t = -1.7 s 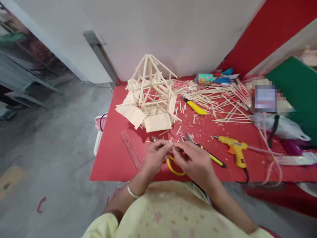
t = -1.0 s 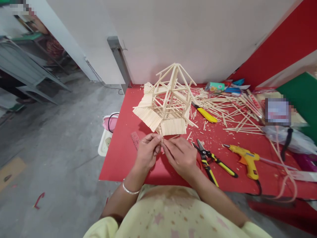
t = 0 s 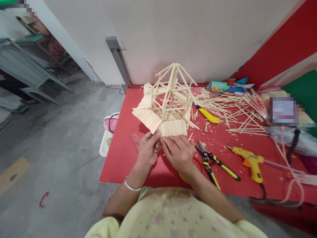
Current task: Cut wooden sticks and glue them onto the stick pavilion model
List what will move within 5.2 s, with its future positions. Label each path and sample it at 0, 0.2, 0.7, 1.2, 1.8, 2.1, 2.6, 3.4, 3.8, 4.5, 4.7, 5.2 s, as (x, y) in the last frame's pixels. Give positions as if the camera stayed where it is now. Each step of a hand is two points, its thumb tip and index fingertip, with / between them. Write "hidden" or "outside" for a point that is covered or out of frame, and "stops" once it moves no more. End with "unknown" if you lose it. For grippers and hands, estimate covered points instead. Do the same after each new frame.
short wooden stick: (161, 134) (161, 133) (161, 133) (161, 133) (196, 144) hidden hidden hidden hidden hidden hidden hidden
short wooden stick: hidden hidden hidden hidden hidden hidden hidden (192, 154) (183, 149) hidden hidden hidden
short wooden stick: hidden hidden hidden hidden hidden hidden hidden hidden hidden hidden (174, 148) (162, 142)
left hand: (161, 132)/(158, 135) (162, 132)/(158, 135) (161, 132)/(159, 134) (162, 132)/(159, 136) (178, 155)/(175, 158) (183, 148)/(181, 150) (183, 150)/(184, 150) (188, 152)/(187, 156) (167, 143)/(167, 146) (166, 146)/(168, 146) (170, 148)/(170, 146) (160, 138)/(160, 141)
right hand: (164, 144)/(162, 139) (164, 143)/(163, 138) (164, 142)/(163, 136) (164, 143)/(161, 137) (198, 141)/(196, 139) (199, 120)/(201, 121) (201, 121)/(203, 121) (191, 162)/(189, 165) (187, 147)/(185, 147) (183, 142)/(182, 143) (181, 151)/(179, 152) (169, 156)/(162, 149)

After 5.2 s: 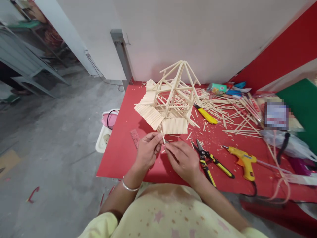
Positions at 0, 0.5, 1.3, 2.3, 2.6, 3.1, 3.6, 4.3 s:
black and yellow snips: (205, 156) (205, 156) (205, 156) (205, 156) (205, 156) (205, 156) (216, 167) (208, 162)
short wooden stick: (163, 138) (164, 131) (163, 131) (173, 161) (186, 171) (194, 149) (201, 147) (202, 150)
left hand: (162, 134)/(161, 137) (164, 132)/(161, 135) (162, 132)/(159, 136) (175, 159)/(171, 161) (188, 171)/(184, 172) (198, 149)/(194, 151) (205, 147)/(200, 148) (203, 151)/(204, 155)
right hand: (170, 152)/(164, 145) (168, 144)/(162, 136) (167, 143)/(163, 136) (177, 162)/(175, 162) (191, 168)/(187, 170) (212, 177)/(219, 160) (217, 186)/(211, 161) (211, 176)/(209, 156)

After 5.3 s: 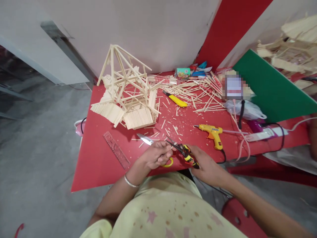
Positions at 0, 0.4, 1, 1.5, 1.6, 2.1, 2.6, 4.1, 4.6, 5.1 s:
black and yellow snips: (185, 153) (188, 148) (177, 150) (176, 151) (176, 151) (185, 144) (181, 136) stops
scissors with red and yellow handles: (162, 153) (162, 153) (162, 153) (162, 153) (162, 153) (162, 153) (162, 153) (166, 154) (170, 153) (169, 148)
short wooden stick: (171, 145) (168, 141) (163, 147) (164, 148) (164, 148) (165, 143) (154, 142) (143, 146) (151, 144) (149, 142)
left hand: (173, 147)/(174, 150) (168, 142)/(170, 144) (166, 142)/(165, 145) (168, 143)/(166, 148) (168, 143)/(166, 148) (165, 141)/(165, 144) (154, 139)/(151, 140) (146, 146)/(150, 147) (153, 145)/(156, 148) (150, 142)/(153, 142)
right hand: (194, 167)/(183, 147) (193, 162)/(185, 149) (183, 163)/(180, 143) (182, 164)/(177, 147) (182, 164)/(177, 148) (187, 154)/(188, 140) (165, 156)/(160, 146) (162, 159)/(162, 144) (167, 158)/(168, 146) (165, 157)/(166, 140)

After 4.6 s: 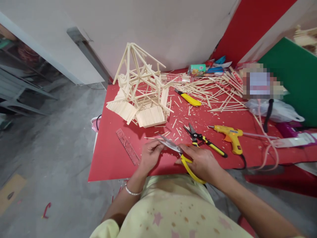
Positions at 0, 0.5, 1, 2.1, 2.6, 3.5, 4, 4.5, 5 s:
scissors with red and yellow handles: (182, 154) (180, 148) (179, 148) (179, 148) (179, 147) (165, 147) (169, 151) stops
short wooden stick: (161, 143) (159, 141) (158, 140) (158, 140) (157, 140) (141, 139) (141, 130) (152, 138) (165, 137)
left hand: (164, 144)/(167, 147) (160, 140)/(164, 141) (160, 140)/(162, 143) (161, 140)/(161, 143) (160, 141)/(160, 141) (142, 140)/(144, 139) (139, 136)/(137, 129) (151, 134)/(152, 137) (168, 137)/(169, 137)
right hand: (179, 159)/(179, 146) (176, 157)/(177, 140) (175, 156)/(175, 140) (174, 158)/(174, 142) (173, 157)/(173, 141) (166, 150)/(164, 143) (145, 131)/(141, 130) (162, 146)/(155, 141) (175, 147)/(172, 142)

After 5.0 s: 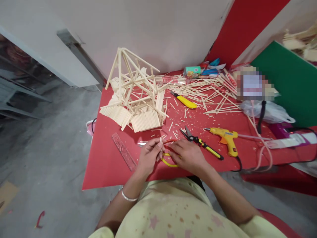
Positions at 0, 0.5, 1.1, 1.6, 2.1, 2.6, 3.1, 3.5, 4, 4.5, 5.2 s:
yellow utility knife: (185, 101) (181, 98) (189, 144) (184, 143) (202, 129) (185, 145) (185, 147) (185, 146) (184, 115) stops
short wooden stick: (161, 142) (178, 129) (171, 139) (166, 142) (168, 144) (166, 146) (165, 148) (164, 149) (163, 147) (149, 142) (131, 130)
left hand: (163, 142)/(165, 142) (182, 129)/(182, 130) (175, 138)/(176, 140) (169, 141)/(170, 146) (168, 143)/(168, 144) (168, 144)/(168, 149) (168, 146)/(167, 150) (168, 146)/(167, 151) (163, 145)/(164, 144) (148, 140)/(151, 140) (129, 129)/(132, 131)
right hand: (172, 151)/(169, 146) (186, 101)/(186, 95) (191, 149)/(188, 137) (186, 148)/(181, 137) (199, 139)/(194, 130) (188, 150)/(182, 140) (188, 151)/(182, 141) (186, 150)/(181, 141) (183, 114)/(187, 113) (155, 151)/(151, 147) (137, 138)/(132, 133)

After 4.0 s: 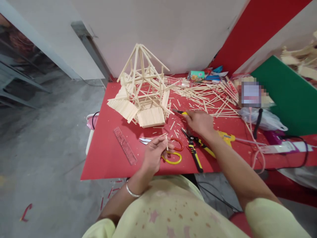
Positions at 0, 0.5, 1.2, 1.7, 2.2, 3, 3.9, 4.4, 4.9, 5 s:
yellow hot glue gun: (226, 138) (226, 138) (226, 138) (226, 138) (226, 138) (226, 138) (226, 138) (226, 138) (223, 138) (217, 135)
short wooden stick: (166, 142) (154, 137) (137, 124) (138, 121) (138, 121) (137, 120) (138, 120) (135, 130) (155, 134) (152, 134)
left hand: (166, 140)/(167, 140) (153, 134)/(154, 135) (135, 122)/(137, 125) (137, 120)/(138, 122) (137, 120)/(138, 123) (137, 119)/(137, 122) (138, 119)/(138, 122) (139, 136)/(138, 137) (154, 137)/(155, 139) (151, 136)/(152, 138)
right hand: (186, 114)/(189, 114) (158, 145)/(155, 141) (142, 131)/(138, 126) (142, 128)/(140, 122) (142, 128)/(140, 122) (141, 128)/(138, 123) (142, 127)/(139, 123) (140, 140)/(136, 138) (225, 147)/(231, 147) unknown

